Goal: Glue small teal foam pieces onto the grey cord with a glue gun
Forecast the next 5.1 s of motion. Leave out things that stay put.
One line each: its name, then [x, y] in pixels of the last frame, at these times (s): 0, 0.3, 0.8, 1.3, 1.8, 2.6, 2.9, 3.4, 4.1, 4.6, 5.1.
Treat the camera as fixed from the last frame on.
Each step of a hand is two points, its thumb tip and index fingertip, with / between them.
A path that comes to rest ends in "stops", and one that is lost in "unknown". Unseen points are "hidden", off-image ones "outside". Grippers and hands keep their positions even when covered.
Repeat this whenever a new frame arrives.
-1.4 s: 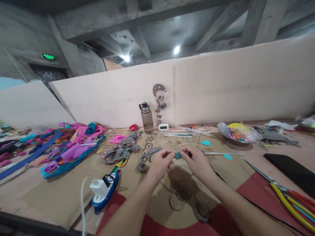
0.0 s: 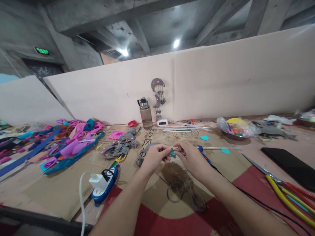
small teal foam star: [172, 153] [172, 148] [172, 147] [172, 147] [159, 138] [152, 138] [153, 138] [154, 139] [154, 139] [156, 140] [166, 144]
blue glue gun: [201, 151] [201, 151] [201, 151] [201, 151] [192, 150] [182, 137] [178, 141] [177, 141] [177, 141] [192, 144] [199, 149]
left hand: [173, 149]/[172, 153] [173, 149]/[169, 150] [174, 149]/[168, 149] [175, 150]/[170, 150] [161, 141]/[157, 141] [156, 140]/[152, 144] [157, 141]/[153, 145] [159, 141]/[154, 143] [158, 141]/[153, 142] [160, 142]/[156, 143] [168, 146]/[164, 148]
right hand: [177, 151]/[174, 150] [179, 149]/[177, 151] [178, 148]/[179, 154] [178, 147]/[180, 155] [192, 151]/[198, 154] [181, 147]/[179, 145] [178, 150]/[176, 147] [178, 150]/[175, 146] [178, 150]/[176, 148] [194, 147]/[198, 150] [173, 152]/[175, 150]

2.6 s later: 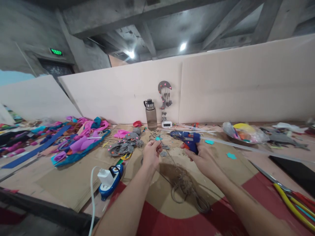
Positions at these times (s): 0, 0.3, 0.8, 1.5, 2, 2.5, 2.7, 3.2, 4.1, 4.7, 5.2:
small teal foam star: [158, 139] [158, 139] [160, 140] [160, 140] [161, 140] [171, 145] [171, 146] [177, 148] [179, 152] [180, 153] [178, 151]
grey cord: [185, 187] [186, 189] [186, 189] [186, 189] [184, 188] [187, 192] stops
blue glue gun: [188, 138] [184, 142] [183, 143] [183, 143] [198, 146] [206, 151] stops
left hand: [162, 141]/[157, 144] [162, 141]/[158, 145] [164, 141]/[159, 144] [164, 142]/[159, 143] [166, 143]/[162, 143] [174, 147]/[170, 148] [175, 148]/[170, 149] [181, 150]/[176, 150] [185, 155]/[185, 156] [184, 155]/[186, 158] [178, 149]/[176, 152]
right hand: [186, 148]/[184, 147] [183, 151]/[181, 148] [183, 152]/[180, 148] [183, 152]/[181, 149] [198, 150]/[203, 153] [178, 154]/[180, 152] [183, 149]/[183, 152] [185, 148]/[185, 156] [186, 148]/[187, 160] [184, 149]/[185, 160] [183, 149]/[182, 151]

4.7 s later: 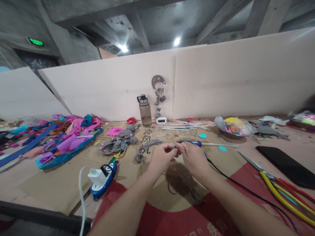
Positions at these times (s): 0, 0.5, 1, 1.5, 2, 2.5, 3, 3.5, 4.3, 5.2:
small teal foam star: [174, 148] [172, 146] [175, 147] [174, 152] [174, 147] [175, 147] [172, 146] [175, 147] [156, 136] [152, 134]
grey cord: [183, 187] [182, 186] [183, 185] [183, 186] [183, 183] [184, 183] [184, 184] [184, 183] [184, 182] [180, 180]
left hand: [178, 150]/[180, 152] [172, 145]/[171, 147] [176, 147]/[175, 147] [176, 145]/[174, 148] [172, 143]/[172, 146] [170, 140]/[173, 147] [173, 143]/[172, 146] [167, 137]/[174, 145] [156, 135]/[154, 136] [152, 133]/[150, 132]
right hand: [178, 144]/[179, 155] [177, 144]/[176, 146] [178, 145]/[178, 148] [177, 147]/[176, 148] [177, 144]/[176, 148] [179, 144]/[179, 149] [178, 144]/[176, 143] [179, 143]/[179, 147] [174, 148]/[173, 150] [172, 157]/[169, 156]

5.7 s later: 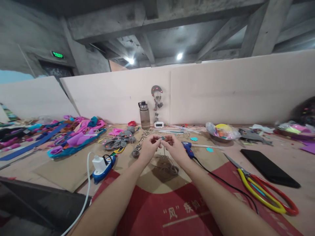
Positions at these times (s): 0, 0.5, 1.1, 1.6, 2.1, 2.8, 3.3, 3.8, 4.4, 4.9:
blue glue gun: [188, 148] [188, 148] [188, 148] [188, 148] [188, 148] [181, 145] [185, 132] [176, 136] stops
left hand: [163, 140]/[161, 139] [165, 140]/[163, 139] [157, 139]/[156, 142] [157, 140]/[159, 139] [163, 141]/[163, 143] [156, 136]/[156, 138] stops
right hand: [162, 141]/[165, 138] [165, 140]/[168, 143] [166, 139]/[170, 143] [164, 141]/[167, 145] [164, 142]/[166, 144] [182, 146]/[184, 148] [181, 142]/[181, 137] [173, 144]/[173, 145] [173, 146]/[171, 140] [172, 146]/[172, 140]

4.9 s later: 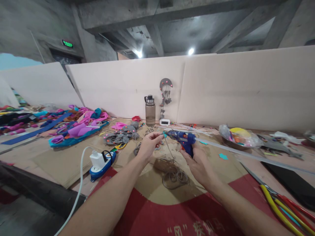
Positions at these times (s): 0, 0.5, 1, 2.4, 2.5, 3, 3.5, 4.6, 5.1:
small teal foam star: [164, 135] [165, 135] [165, 135] [169, 138] [172, 140] [175, 144] [177, 147] [179, 149] [179, 151]
blue glue gun: [184, 139] [184, 139] [185, 139] [200, 148] stops
left hand: [165, 136]/[162, 137] [165, 136]/[162, 137] [164, 136]/[162, 136] [167, 138]/[166, 139] [171, 141]/[169, 141] [175, 145]/[172, 145] [176, 147]/[173, 147] [180, 150]/[178, 150] [180, 152]/[177, 151]
right hand: [182, 149]/[181, 142] [182, 150]/[181, 142] [183, 149]/[181, 141] [191, 143]/[195, 146] [183, 143]/[187, 142] [180, 146]/[183, 142] [181, 146]/[178, 145] [182, 150]/[182, 151] [181, 149]/[184, 153]

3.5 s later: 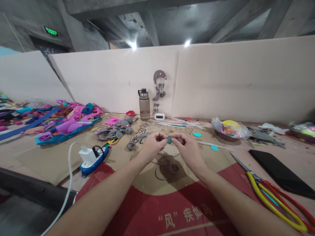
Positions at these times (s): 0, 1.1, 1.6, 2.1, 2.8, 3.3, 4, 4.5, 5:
small teal foam star: [169, 140] [172, 142] [171, 144] [175, 142] [177, 140] [174, 142] [175, 141] stops
left hand: [169, 140]/[166, 140] [172, 143]/[171, 143] [172, 144]/[170, 144] [160, 137]/[161, 137] [153, 131]/[149, 136] [155, 129]/[153, 135] [160, 137]/[159, 135] [159, 134]/[156, 140] [169, 143]/[170, 139]
right hand: [173, 139]/[171, 138] [174, 142]/[175, 144] [173, 142]/[176, 145] [178, 140]/[181, 145] [181, 140]/[182, 143] [178, 142]/[177, 144] [179, 140]/[178, 143] stops

